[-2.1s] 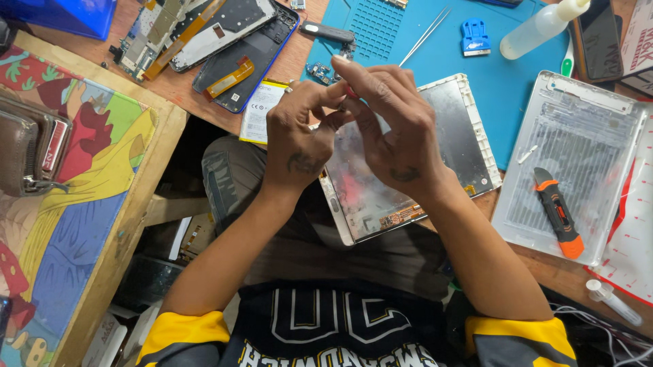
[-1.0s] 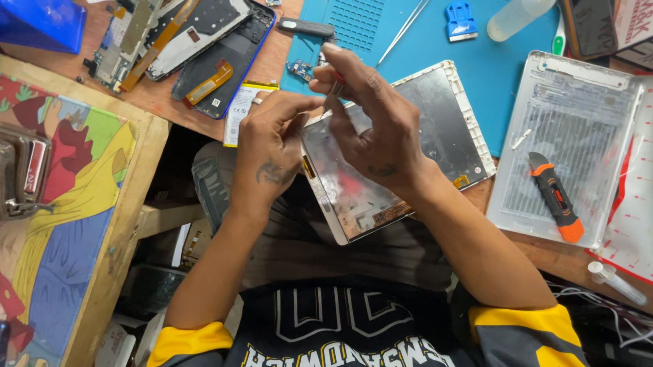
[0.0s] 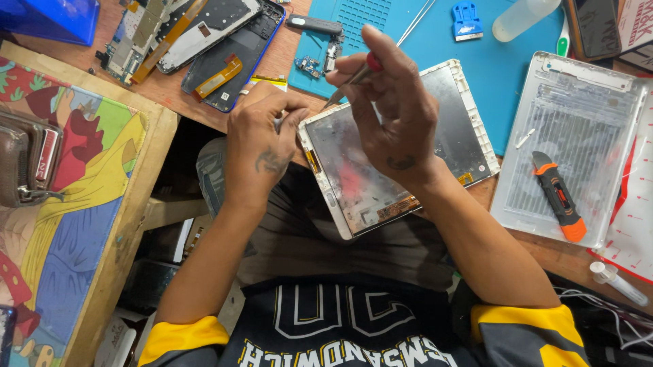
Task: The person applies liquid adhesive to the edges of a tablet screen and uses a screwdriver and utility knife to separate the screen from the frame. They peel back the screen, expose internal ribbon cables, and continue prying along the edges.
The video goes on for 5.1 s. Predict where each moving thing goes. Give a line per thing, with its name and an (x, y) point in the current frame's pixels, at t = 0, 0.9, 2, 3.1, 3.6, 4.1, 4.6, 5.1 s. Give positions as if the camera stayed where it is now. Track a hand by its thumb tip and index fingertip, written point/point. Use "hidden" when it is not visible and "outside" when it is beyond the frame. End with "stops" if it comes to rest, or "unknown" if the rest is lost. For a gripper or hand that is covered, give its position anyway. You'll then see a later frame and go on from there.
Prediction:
red-capped precision screwdriver: (352, 81) (327, 103) (322, 106) (329, 107) (333, 102) (327, 112) (325, 109) (335, 100)
left hand: (308, 112)/(305, 106) (307, 122)/(308, 116) (310, 122)/(308, 115) (318, 122)/(317, 116) (319, 122)/(315, 117) stops
right hand: (345, 89)/(367, 40) (321, 108)/(325, 69) (314, 124)/(312, 85) (322, 107)/(321, 75) (329, 106)/(331, 69) (319, 122)/(324, 79) (320, 110)/(325, 75) (323, 113)/(335, 69)

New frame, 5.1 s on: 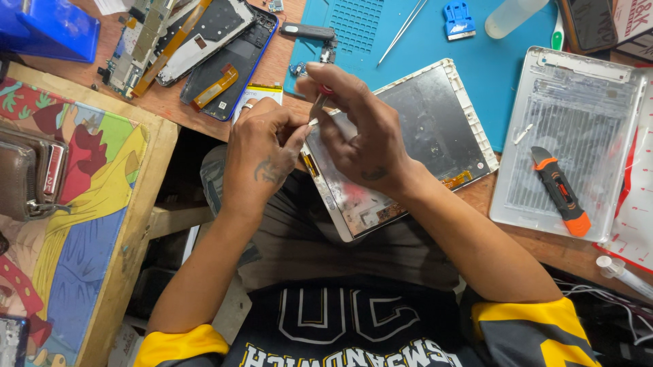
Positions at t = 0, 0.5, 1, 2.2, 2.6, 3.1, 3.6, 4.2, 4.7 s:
red-capped precision screwdriver: (318, 103) (315, 107) (331, 91) outside outside outside (522, 129) (490, 69) (491, 77)
left hand: (309, 130)/(302, 124) (310, 130)/(302, 125) (307, 125)/(301, 125) (509, 287)/(510, 283) (520, 254)/(520, 248) (522, 291)/(522, 282) (334, 231)/(347, 233) (322, 207)/(329, 201) (323, 209)/(332, 203)
right hand: (309, 116)/(314, 73) (308, 118)/(311, 76) (329, 95)/(340, 51) outside outside outside (509, 129)/(504, 114) (487, 76)/(495, 60) (411, 137)/(424, 71)

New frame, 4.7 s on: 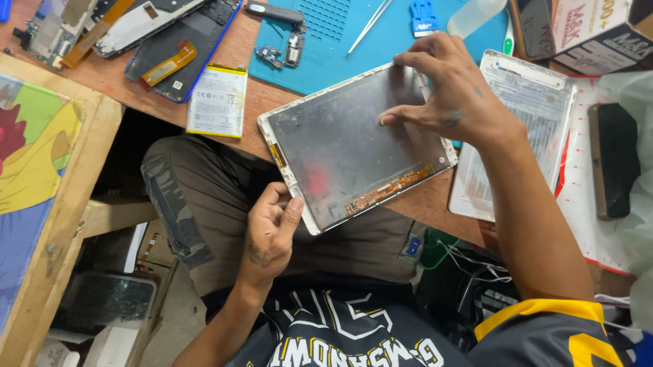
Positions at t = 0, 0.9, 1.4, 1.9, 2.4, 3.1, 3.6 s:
red-capped precision screwdriver: (453, 73) (458, 88) stops
orange and black utility knife: (508, 181) (508, 181) (503, 178) (488, 158) (471, 137) (455, 164) (456, 168)
left hand: (299, 200)/(306, 194) (293, 198)/(300, 193) (287, 190)/(297, 185) (312, 167)/(311, 149) (355, 117)/(346, 86) (356, 116)/(347, 86) (351, 103)/(340, 92)
right hand: (385, 126)/(397, 62) (505, 121)/(516, 104) (500, 186)/(516, 166) (484, 158)/(486, 140) (470, 137)/(470, 115) (473, 167)/(464, 144) (463, 169)/(459, 150)

